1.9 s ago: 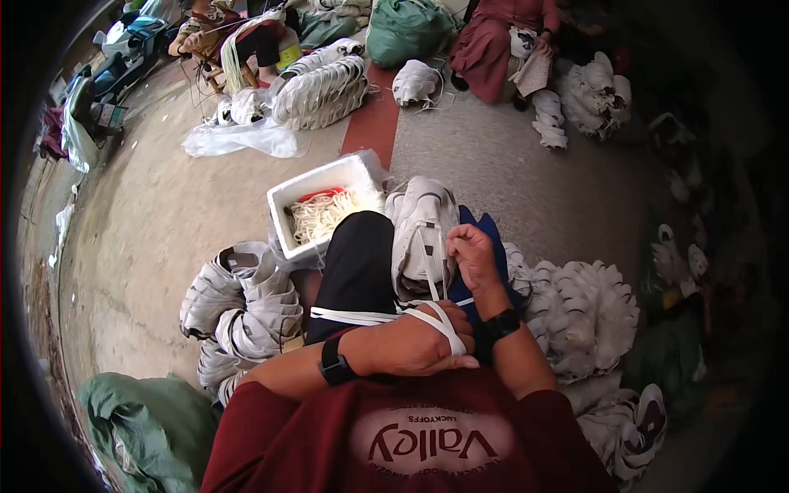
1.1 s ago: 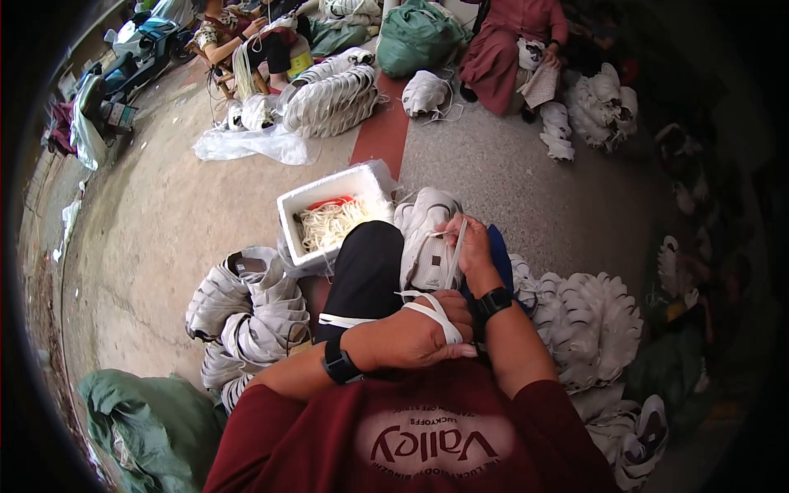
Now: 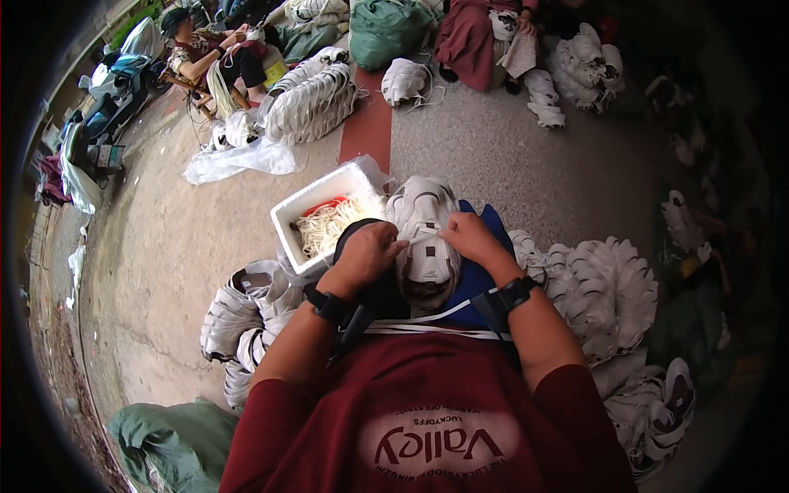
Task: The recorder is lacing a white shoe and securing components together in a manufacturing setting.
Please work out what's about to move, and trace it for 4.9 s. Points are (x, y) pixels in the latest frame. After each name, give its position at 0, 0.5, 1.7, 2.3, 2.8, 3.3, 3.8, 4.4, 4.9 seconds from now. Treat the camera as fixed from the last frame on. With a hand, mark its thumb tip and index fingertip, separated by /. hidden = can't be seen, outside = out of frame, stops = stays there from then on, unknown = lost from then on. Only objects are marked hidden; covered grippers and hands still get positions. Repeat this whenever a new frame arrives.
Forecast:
white shoelace: (422, 235) (425, 229) (427, 229) (424, 227) (425, 227) (428, 227) (425, 227) (432, 229) (436, 226)
left hand: (401, 247)/(391, 241) (416, 241)/(406, 233) (353, 243)/(351, 242) (229, 325)/(228, 325) (263, 302)/(262, 310) (405, 241)/(400, 246) (402, 243)/(395, 249) (431, 241)/(426, 244) (424, 244)/(419, 245)
right hand: (442, 233)/(453, 232) (443, 243)/(448, 236) (488, 245)/(491, 245) (607, 329)/(608, 333) (555, 289)/(559, 292) (449, 226)/(457, 230) (444, 226)/(448, 229) (438, 237)/(442, 234) (444, 235)/(445, 234)

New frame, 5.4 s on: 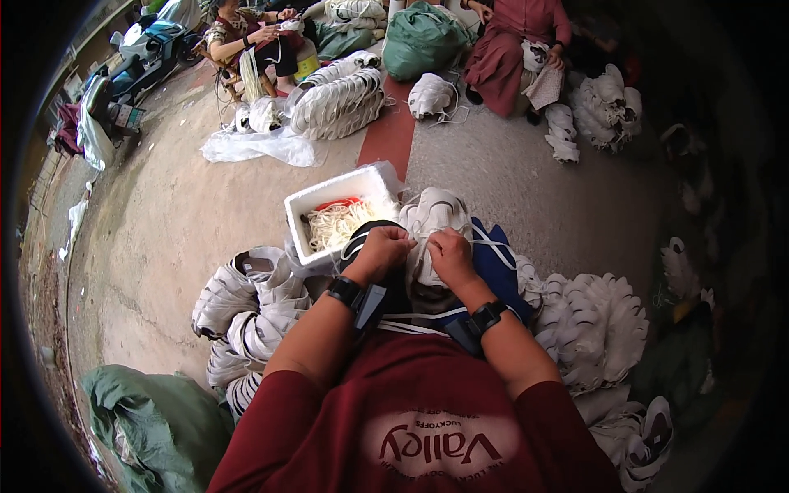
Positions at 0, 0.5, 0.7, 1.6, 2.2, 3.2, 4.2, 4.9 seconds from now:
white shoelace: (419, 244) (426, 233) (428, 236) (422, 240) (452, 230) (437, 243) (437, 239) (441, 238)
left hand: (414, 242)/(409, 246) (421, 236)/(419, 233) (420, 236)/(416, 232) (422, 246)/(421, 240) (414, 250)/(415, 245) (266, 272)/(264, 269) (426, 235)/(425, 242) (425, 237)/(418, 242)
right hand: (428, 245)/(431, 245) (437, 242)/(434, 238) (435, 243)/(431, 239) (421, 245)/(429, 242) (501, 217)/(498, 223) (578, 289)/(579, 292) (451, 236)/(452, 241) (454, 233)/(451, 241)

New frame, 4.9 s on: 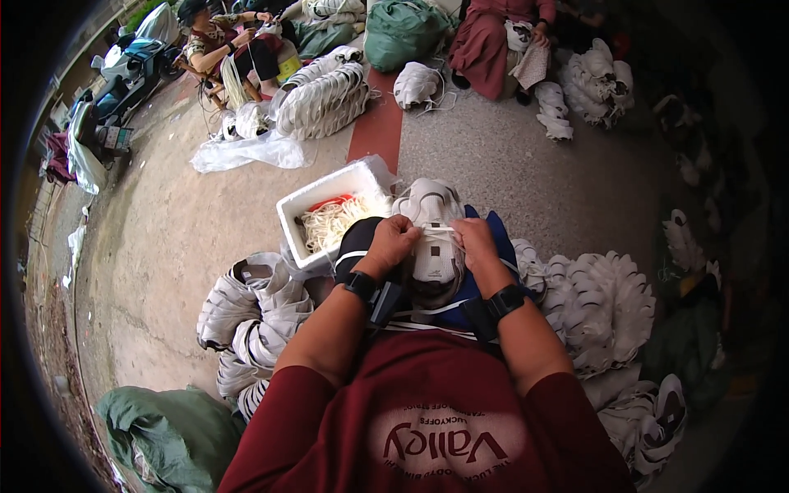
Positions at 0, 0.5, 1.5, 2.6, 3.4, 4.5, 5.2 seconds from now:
white shoelace: (435, 230) (434, 236) (432, 239) (433, 237) (429, 233) (423, 235) (419, 231)
left hand: (418, 231)/(412, 237) (401, 226)/(395, 225) (329, 255)/(329, 253) (400, 255)/(397, 260) (406, 244)/(405, 245) (411, 277)/(404, 279) (412, 233)/(410, 233)
right hand: (448, 224)/(446, 233) (473, 233)/(474, 229) (547, 264)/(549, 265) (460, 247)/(465, 250) (450, 232)/(457, 236) (441, 248)/(444, 249) (427, 250)/(425, 241)

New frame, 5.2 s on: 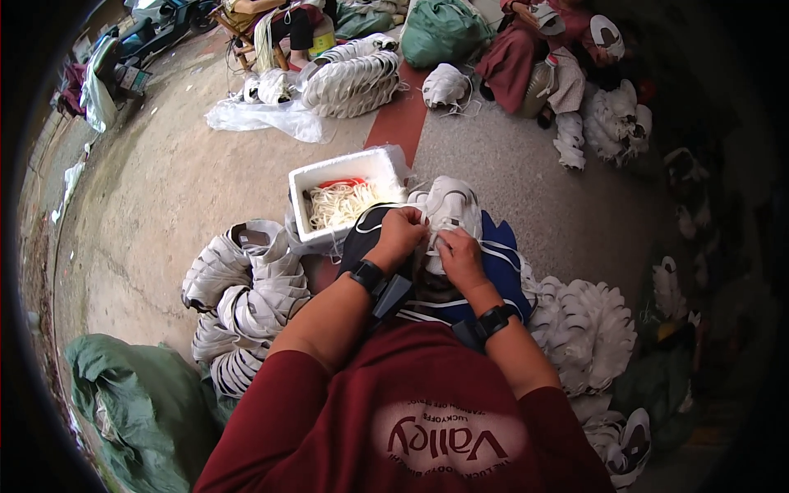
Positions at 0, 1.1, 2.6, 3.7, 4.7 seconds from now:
left hand: (427, 227)/(425, 226) (424, 234)/(427, 232) (433, 239)/(431, 237) (432, 255)/(431, 254) (428, 247)/(428, 244)
right hand: (440, 245)/(439, 236) (433, 238)/(435, 235) (448, 257)/(447, 249) (472, 242)/(465, 247) (470, 242)/(464, 246)

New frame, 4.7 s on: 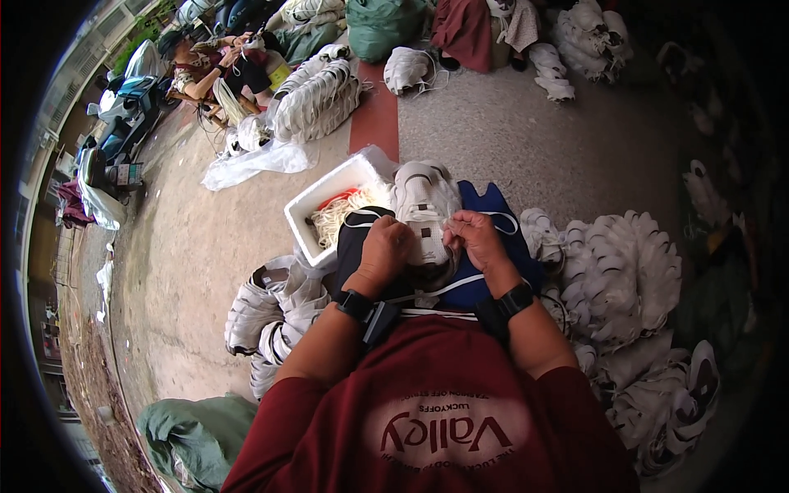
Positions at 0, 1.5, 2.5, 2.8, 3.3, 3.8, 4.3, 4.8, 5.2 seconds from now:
left hand: (411, 238)/(410, 235) (373, 202)/(377, 207) (379, 204)/(381, 203) (408, 237)/(408, 230) (419, 241)/(419, 236) (403, 238)/(400, 235) (418, 240)/(412, 238) (399, 225)/(398, 226) (250, 267)/(255, 272)
right hand: (450, 220)/(445, 226) (439, 229)/(441, 229) (441, 228)/(439, 228) (442, 233)/(442, 229) (439, 233)/(439, 226) (435, 222)/(439, 217) (444, 218)/(449, 214) (467, 218)/(469, 216) (596, 242)/(598, 249)

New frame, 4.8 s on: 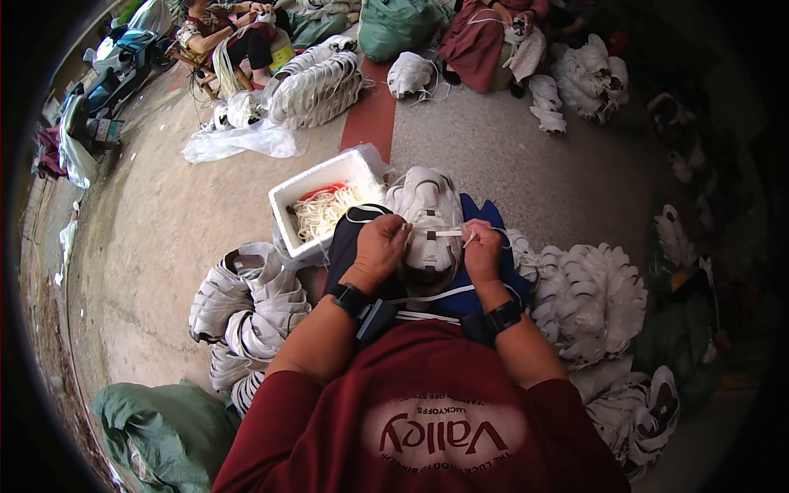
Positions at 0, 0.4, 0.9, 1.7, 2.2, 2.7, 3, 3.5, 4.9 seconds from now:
left hand: (402, 227)/(400, 228) (232, 249)/(236, 255) (405, 228)/(399, 226) (412, 225)/(404, 234) (409, 228)/(402, 233) (407, 222)/(398, 230) (401, 226)/(391, 225) (377, 239)/(370, 236) (404, 229)/(405, 227)
right hand: (467, 229)/(468, 228) (575, 267)/(576, 273) (449, 227)/(453, 228) (464, 219)/(463, 222) (446, 225)/(445, 226) (449, 230)/(455, 239) (459, 232)/(464, 235) (487, 244)/(492, 236) (449, 223)/(454, 224)

